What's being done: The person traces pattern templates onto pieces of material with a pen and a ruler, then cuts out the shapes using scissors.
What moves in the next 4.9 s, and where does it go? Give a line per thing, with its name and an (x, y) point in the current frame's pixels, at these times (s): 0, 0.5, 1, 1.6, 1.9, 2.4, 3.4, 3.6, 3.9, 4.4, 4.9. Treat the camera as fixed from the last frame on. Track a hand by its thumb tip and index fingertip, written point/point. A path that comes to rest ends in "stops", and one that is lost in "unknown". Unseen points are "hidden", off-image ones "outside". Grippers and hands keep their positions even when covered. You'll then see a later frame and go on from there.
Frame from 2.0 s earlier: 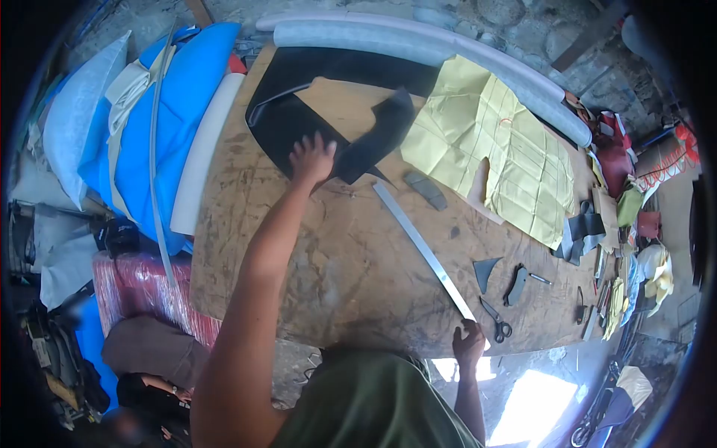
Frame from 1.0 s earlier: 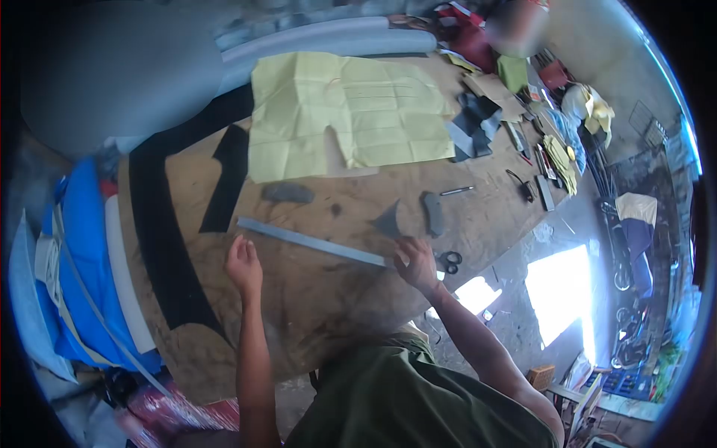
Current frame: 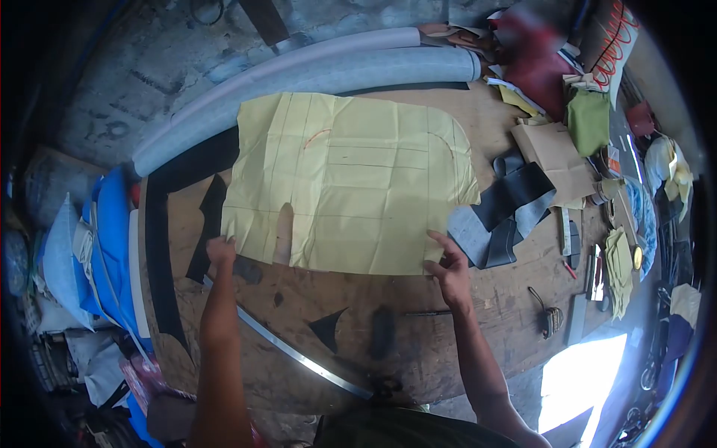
roll of black material with grey backing: (211, 155) (211, 155) (211, 155) (227, 151) (236, 149) (233, 173) (236, 167) (200, 191) stops
yellow paper template: (347, 183) (355, 211) (390, 208) (411, 229) (411, 229) (411, 229) (411, 229) (411, 229) (407, 238) (392, 239) (392, 239)
beige paper template: hidden (285, 183) (285, 183) (285, 183) (285, 183) (285, 183) (285, 183) (285, 183) (304, 221) (268, 239) (176, 307)
left hand: (230, 241)/(222, 241) (260, 228)/(258, 213) (382, 353)/(400, 343) (176, 305)/(167, 299) (174, 304)/(166, 302) (177, 329)/(171, 327) (194, 347)/(186, 352) (206, 318)/(199, 311) (247, 263)/(236, 254) (199, 284)/(197, 281) (174, 393)/(175, 390)
right hand: (429, 261)/(427, 242) (423, 269)/(417, 256) (441, 293)/(456, 251) (374, 82)/(348, 58) (375, 82)/(348, 56) (381, 111)/(358, 86) (321, 96)/(318, 79) (348, 226)/(344, 208) (417, 366)/(421, 354) (374, 369)/(371, 343) (306, 378)/(304, 350)

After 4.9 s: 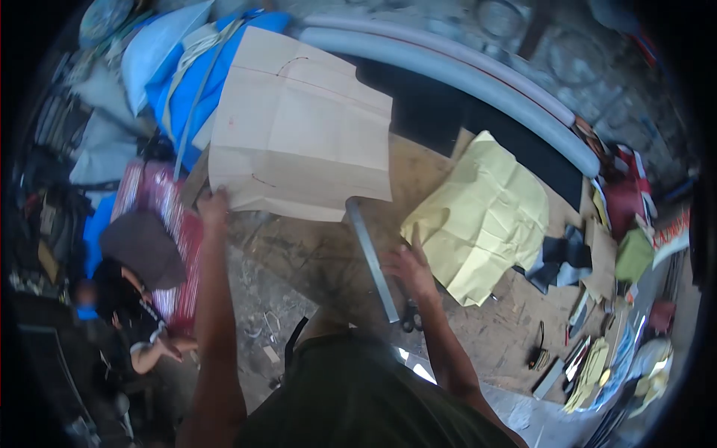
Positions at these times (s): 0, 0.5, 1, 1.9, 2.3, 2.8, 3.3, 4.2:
beige paper template: (303, 129) (296, 198) (292, 178) (286, 181) (281, 179) (270, 180) (269, 181) (276, 180)
left hand: (223, 189)/(224, 188) (258, 273)/(266, 276) (208, 207)/(205, 193) (198, 206)/(196, 201) (199, 207)/(197, 198) (201, 215)/(199, 206) (193, 215)/(193, 205) (218, 189)/(212, 174)
right hand: (402, 247)/(404, 231) (308, 221)/(315, 212) (286, 184)/(292, 174) (319, 183)/(327, 173) (312, 183)/(323, 171) (245, 213)/(245, 198) (244, 219)/(243, 203) (243, 219)/(245, 203)

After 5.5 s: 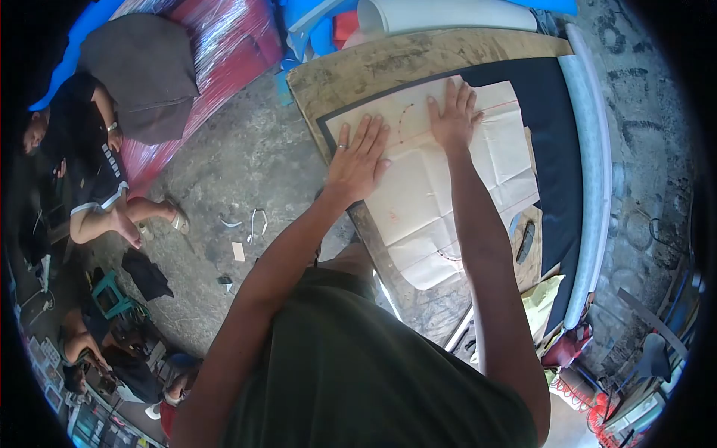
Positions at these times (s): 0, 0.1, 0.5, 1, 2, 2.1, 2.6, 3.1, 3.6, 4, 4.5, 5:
beige paper template: (431, 179) (429, 181) (430, 176) (436, 173) (450, 174) (448, 171) (449, 172) (448, 168) (446, 163) (451, 178) stops
grey brake pad weight: (525, 242) (525, 242) (525, 242) (525, 242) (525, 242) (525, 242) (529, 242) (469, 125) (495, 105) (503, 108) stops
left hand: (386, 160)/(385, 126) (379, 164)/(376, 130) (363, 172)/(359, 140) (363, 173)/(361, 141) (415, 158)/(433, 132) (415, 157)/(434, 132) (416, 157)/(432, 130) (417, 156)/(433, 129) (415, 156)/(432, 125) (397, 150)/(416, 113) (406, 142)/(423, 110) (512, 313)/(512, 305)

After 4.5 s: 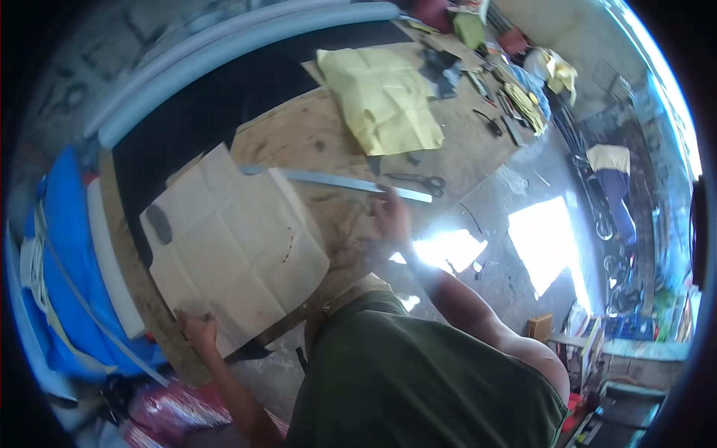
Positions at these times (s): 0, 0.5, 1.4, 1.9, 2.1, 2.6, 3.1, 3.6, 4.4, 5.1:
yellow paper template: (381, 99) (381, 99) (312, 77) (297, 103) stops
notched black material piece: hidden hidden (445, 81) (447, 86) (480, 77) (473, 123) (467, 134) (461, 139) stops
long black material strip: hidden (438, 69) (438, 69) (438, 69) (438, 69) (438, 69) (438, 69) (436, 69) (458, 98) (408, 50)
left hand: (204, 311)/(178, 305) (343, 140)/(337, 138) (293, 48)/(281, 48) (375, 69)/(372, 49) (457, 102)/(458, 80) (462, 152)/(457, 146) (448, 160)/(446, 154) (431, 84)/(427, 83) (433, 67)/(437, 69) (371, 36)/(372, 36)
right hand: (373, 204)/(375, 188) (467, 163)/(466, 157) (467, 99)/(465, 98) (457, 93)/(453, 90) (483, 77)/(482, 75) (490, 109)/(490, 109) (477, 108)/(476, 105) (447, 67)/(449, 70) (511, 122)/(498, 122) (460, 65)/(454, 58)

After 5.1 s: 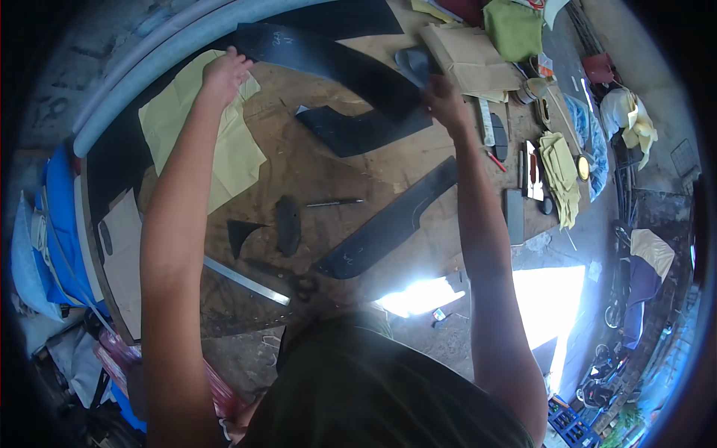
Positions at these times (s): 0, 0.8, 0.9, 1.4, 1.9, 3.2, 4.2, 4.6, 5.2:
long black material strip: (334, 63) (373, 69) stops
notched black material piece: (358, 132) (339, 109) (334, 101) (351, 142) (395, 221) (387, 227) stops
curved black material strip: (412, 63) (412, 63) (412, 63) (412, 63) (429, 84) (390, 216) (418, 255) (420, 264) (411, 241)
left hand: (245, 60)/(252, 56) (283, 93)/(281, 91) (276, 74)/(274, 72) (281, 128)/(285, 119) (327, 255)/(325, 248) (325, 276)/(328, 265) (349, 304)/(348, 291) (351, 307)/(348, 296) (349, 290)/(342, 285)
right hand: (424, 99)/(422, 82) (399, 123)/(395, 118) (387, 119)/(384, 113) (421, 138)/(419, 131) (448, 111)/(448, 106) (486, 156)/(469, 145) (490, 209)/(481, 206) (503, 226)/(494, 222) (491, 205)/(482, 197)

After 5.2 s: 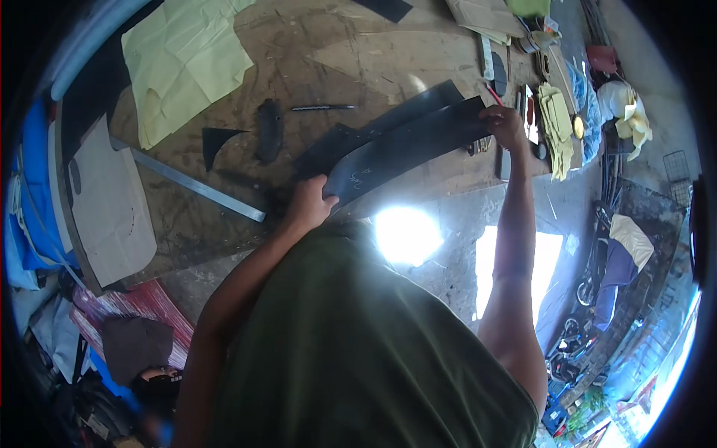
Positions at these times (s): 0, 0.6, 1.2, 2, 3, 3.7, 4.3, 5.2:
dark brake pad weight: (268, 131) (268, 131) (268, 131) (268, 131) (155, 186) (101, 268) (104, 268) (108, 265)
curved black material strip: (406, 151) (401, 137) (384, 141) stops
left hand: (333, 202)/(325, 196) (338, 198)/(328, 194) (252, 265)/(251, 265) (184, 342)/(186, 339) (92, 265)/(87, 256) (95, 275)/(88, 262) (97, 284)/(89, 264) (92, 276)/(88, 265)
right hand: (491, 128)/(482, 119) (479, 110)/(472, 99) (380, 166)/(376, 159) (266, 203)/(271, 195) (143, 197)/(147, 177) (102, 277)/(92, 272) (104, 278)/(94, 272) (325, 143)/(323, 117)

